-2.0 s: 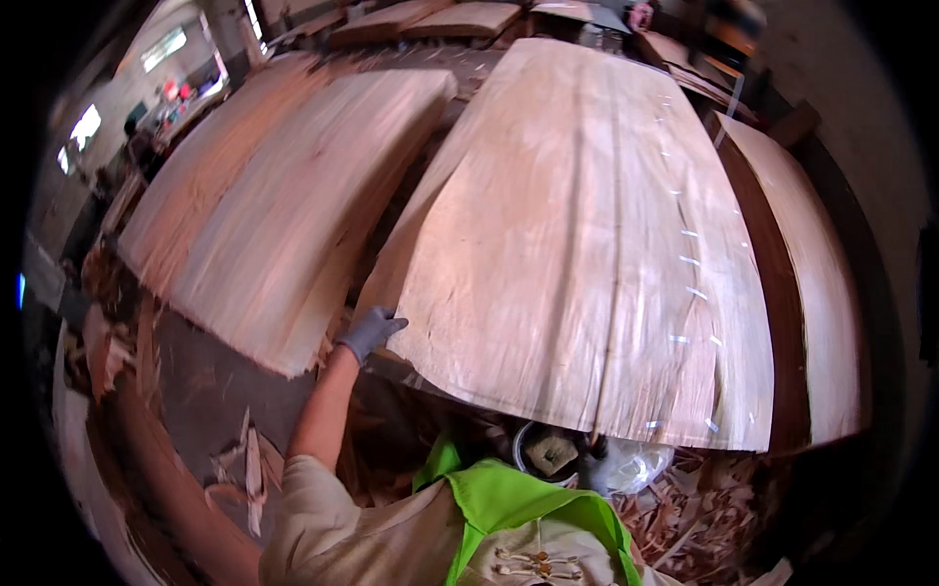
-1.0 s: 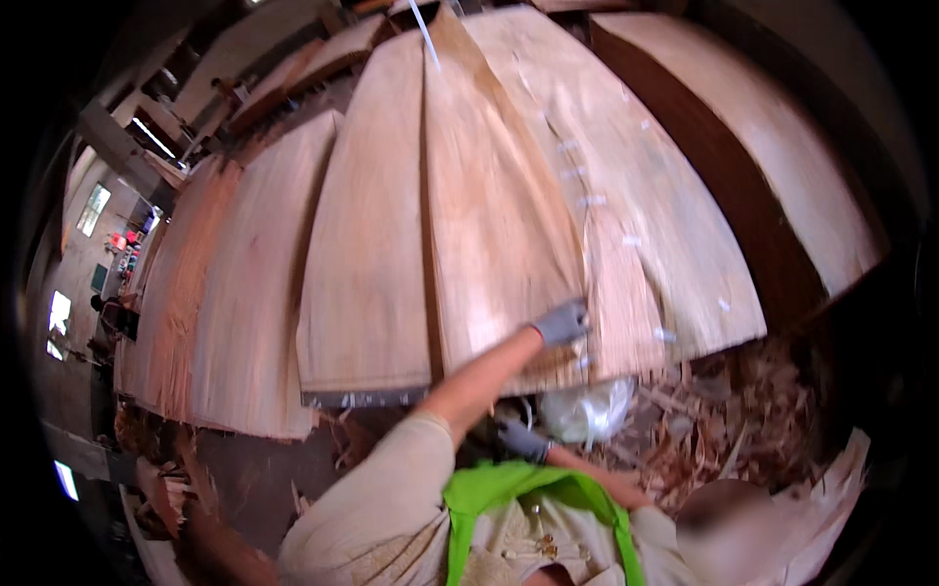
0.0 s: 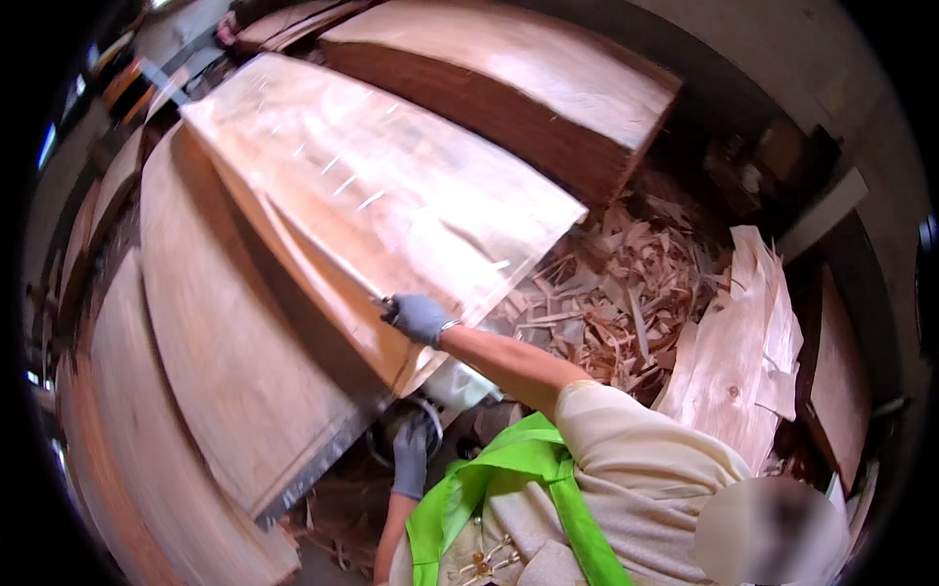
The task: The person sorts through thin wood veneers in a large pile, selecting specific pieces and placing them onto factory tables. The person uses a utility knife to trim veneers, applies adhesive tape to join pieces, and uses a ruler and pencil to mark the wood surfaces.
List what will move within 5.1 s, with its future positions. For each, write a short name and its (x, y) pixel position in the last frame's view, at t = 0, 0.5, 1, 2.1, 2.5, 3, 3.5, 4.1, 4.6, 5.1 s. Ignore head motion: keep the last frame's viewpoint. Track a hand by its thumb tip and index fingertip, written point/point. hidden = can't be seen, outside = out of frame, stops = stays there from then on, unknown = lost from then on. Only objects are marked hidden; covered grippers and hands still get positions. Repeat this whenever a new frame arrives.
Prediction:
large veneer sheet with tape strips: (374, 198) (505, 140) (594, 91) (572, 76) (557, 63) (562, 36) (567, 12) (545, 12) (509, 34) (511, 91)
long bamboo stick: (315, 249) (511, 93) (656, 86) (716, 149) (718, 150) hidden hidden hidden (726, 148) (706, 160)
small utility knife: (379, 302) (562, 160) (669, 106) (683, 98) (683, 101) (687, 88) (696, 88) (690, 101) (679, 107) (681, 133)
left hand: (422, 428)/(426, 418) (532, 353)/(536, 351) (605, 274)/(601, 274) (463, 312)/(452, 301) (434, 303)/(429, 289) (442, 291)/(409, 319) (495, 274)/(465, 286) (490, 319)/(464, 335) (502, 297)/(475, 312) (489, 340)/(480, 349)
right hand: (383, 319)/(395, 316) (559, 171)/(556, 177) (664, 114)/(662, 125) (677, 104)/(672, 111) (677, 106)/(675, 113) (683, 93)/(678, 94) (696, 93)/(692, 92) (690, 104)/(685, 98) (683, 110)/(679, 107) (682, 140)/(672, 130)

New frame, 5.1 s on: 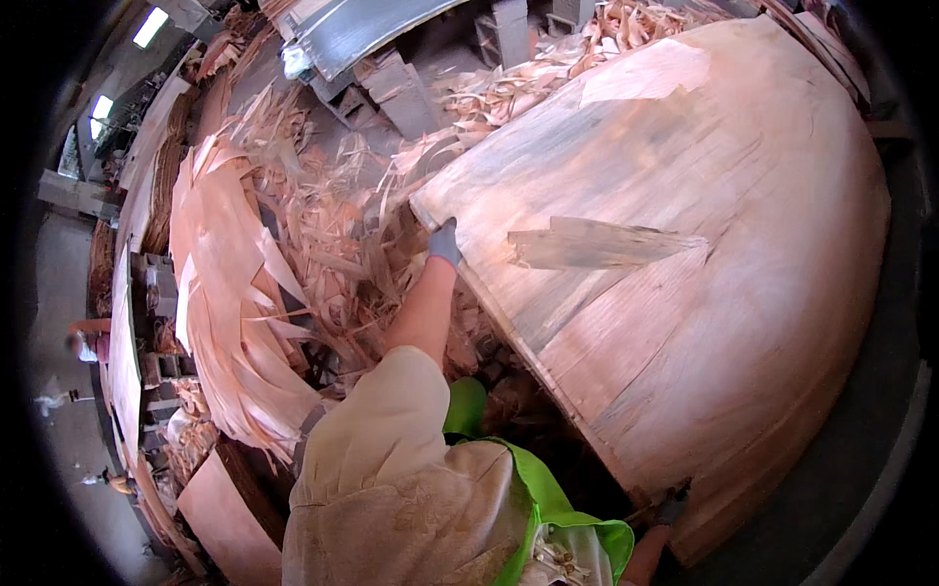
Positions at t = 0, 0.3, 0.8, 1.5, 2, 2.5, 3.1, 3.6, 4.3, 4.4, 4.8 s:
large veneer sheet with tape strips: (704, 234) (674, 271) (657, 272) (679, 266) (726, 232) stops
long bamboo stick: (643, 513) (625, 530) (618, 502) (634, 514) (645, 523) (735, 532) (732, 431) (740, 440) (717, 453) (715, 451) (719, 476)
small utility knife: (682, 488) (679, 500) (664, 478) hidden hidden hidden hidden hidden hidden hidden hidden
left hand: (452, 216)/(452, 214) (456, 228)/(460, 228) (428, 202)/(428, 217) (579, 366)/(600, 343) (589, 411)/(608, 394) (588, 402)/(605, 387) (587, 396)/(606, 382) (588, 403)/(608, 389) (581, 400)/(604, 387) (582, 399)/(605, 386) (599, 412)/(614, 398)
right hand: (672, 487)/(689, 478) (665, 497)/(681, 489) (654, 478)/(662, 477) (648, 489)/(658, 496) (607, 543)/(602, 542) outside (584, 523)/(582, 527) (598, 543)/(592, 533) (564, 552)/(555, 552) (565, 546)/(556, 548) (573, 541)/(569, 542)

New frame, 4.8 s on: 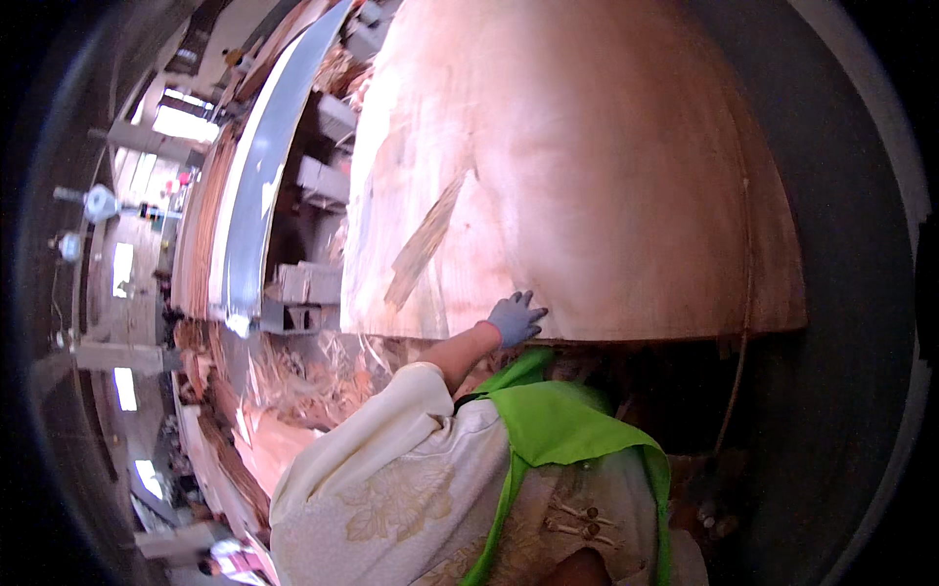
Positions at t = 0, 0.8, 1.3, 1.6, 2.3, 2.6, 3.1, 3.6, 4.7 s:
long bamboo stick: (748, 242) (667, 153) (565, 132) (560, 148) (650, 170) (577, 183) (527, 205) (566, 249) (396, 219)
narrow veneer scrap strip: (423, 245) (439, 224) (384, 223) (343, 335) hidden hidden hidden hidden hidden
left hand: (538, 326)/(543, 305) (429, 253)/(426, 254) (384, 252)/(383, 246) (346, 348)/(341, 344) (406, 362)/(385, 348) (408, 399)/(391, 386) (399, 384)/(390, 373) (398, 403)/(397, 402) (387, 422)/(390, 420)
right hand: (688, 440)/(692, 445) (642, 382)/(651, 385) (598, 413)/(607, 414) (606, 420)/(614, 419) (725, 527)/(742, 520) (695, 494)/(703, 493) (616, 498)/(620, 499) (579, 571)/(579, 578) (514, 458)/(514, 470)

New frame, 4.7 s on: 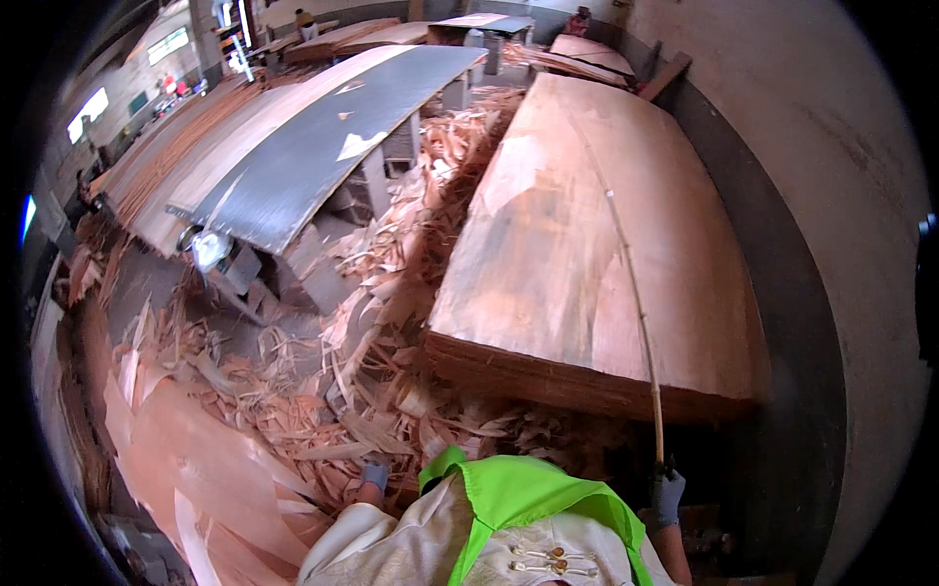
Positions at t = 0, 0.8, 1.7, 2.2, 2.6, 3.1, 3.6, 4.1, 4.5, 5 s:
long bamboo stick: (628, 256) (579, 216) (292, 139) (221, 174) (202, 191) (191, 193) (199, 168) (208, 164) (216, 151) (240, 88)
large veneer sheet with holes and splits: (271, 117) (271, 117) (271, 117) (271, 117) (271, 117) (271, 117) (271, 117) (260, 174) (259, 162) (269, 157)
small utility knife: (671, 466) (598, 345) (301, 226) (192, 256) (208, 242) (219, 206) (218, 207) (215, 188) (208, 175) (188, 156)
left hand: (383, 461)/(384, 460) (338, 487)/(338, 486) (223, 341)/(226, 339) (174, 277)/(181, 273) (168, 277)/(168, 280) (146, 263)/(146, 264) (165, 227)/(165, 230) (177, 216)/(178, 218) (175, 214)/(175, 217) (185, 215)/(187, 220)
right hand: (659, 463)/(656, 477) (582, 348)/(584, 354) (293, 226)/(295, 232) (191, 257)/(194, 262) (202, 253)/(204, 254) (213, 212)/(215, 215) (213, 212)/(214, 218) (209, 190)/(212, 198) (203, 179)/(206, 182) (186, 161)/(189, 164)

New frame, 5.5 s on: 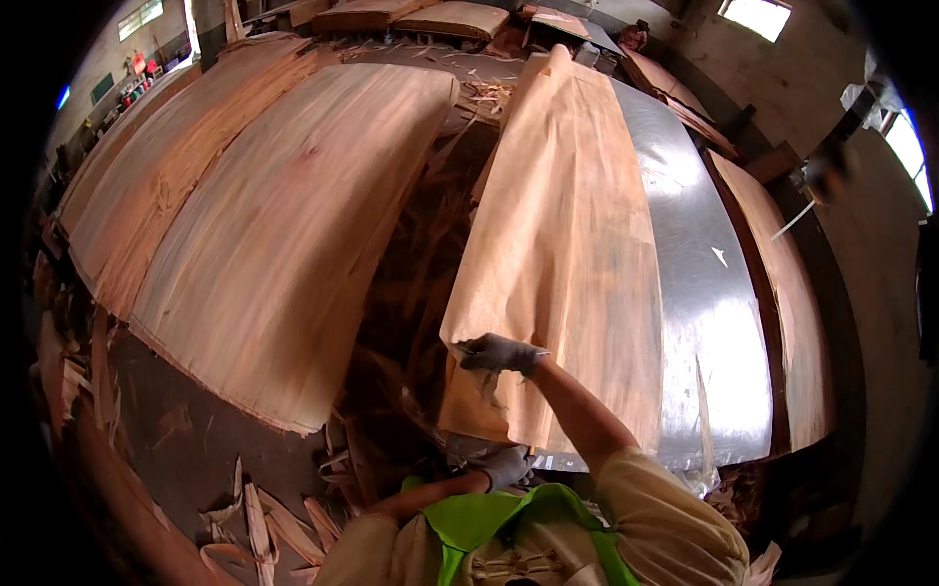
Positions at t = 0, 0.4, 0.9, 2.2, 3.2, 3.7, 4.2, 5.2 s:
large veneer sheet with holes and splits: (528, 234) (511, 292) (518, 317) (489, 313) (491, 240) (498, 216) (628, 266) (656, 286)
small utility knife: (461, 347) (567, 396) (599, 404) (591, 429) (605, 397) (639, 401) (732, 409) (761, 391)
left hand: (537, 458)/(533, 463) (539, 459)/(534, 466) (478, 476)/(481, 483) (375, 332)/(370, 322) (383, 126)/(370, 82) (278, 140)/(266, 37) (563, 401)/(644, 388) (545, 424)/(534, 408)
right hand: (467, 362)/(465, 357) (560, 397)/(557, 409) (579, 412)/(578, 412) (576, 425)/(578, 434) (584, 402)/(585, 417) (612, 406)/(607, 410) (714, 416)/(708, 420) (749, 397)/(747, 402)

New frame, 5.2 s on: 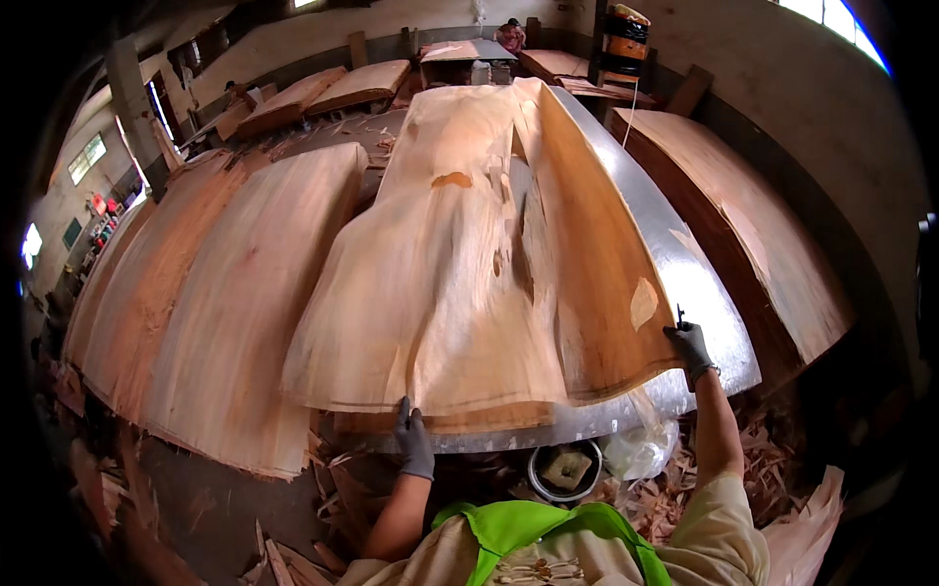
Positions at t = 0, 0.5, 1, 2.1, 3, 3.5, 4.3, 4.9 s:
long bamboo stick: hidden (697, 362) (700, 376) (714, 404) (702, 308) (682, 341) (817, 309) (792, 277)
large veneer sheet with holes and splits: (484, 256) (511, 255) (518, 254) (538, 263) (561, 263) (564, 266) (564, 266) hidden
small utility knife: (679, 316) (691, 317) (707, 392) (730, 450) (730, 487) (709, 533) (818, 445) (786, 500)
left hand: (417, 412)/(408, 401) (434, 393)/(426, 386) (408, 396)/(409, 397) (436, 402)/(427, 396) (516, 398)/(512, 393) (633, 440)/(632, 435) (812, 367)/(810, 362) (791, 303)/(791, 308)
right hand: (665, 329)/(666, 335) (685, 322)/(684, 336) (704, 395)/(709, 400) (722, 451)/(722, 452) (722, 487)/(722, 497) (702, 532)/(705, 539) (816, 448)/(819, 441) (788, 496)/(782, 499)

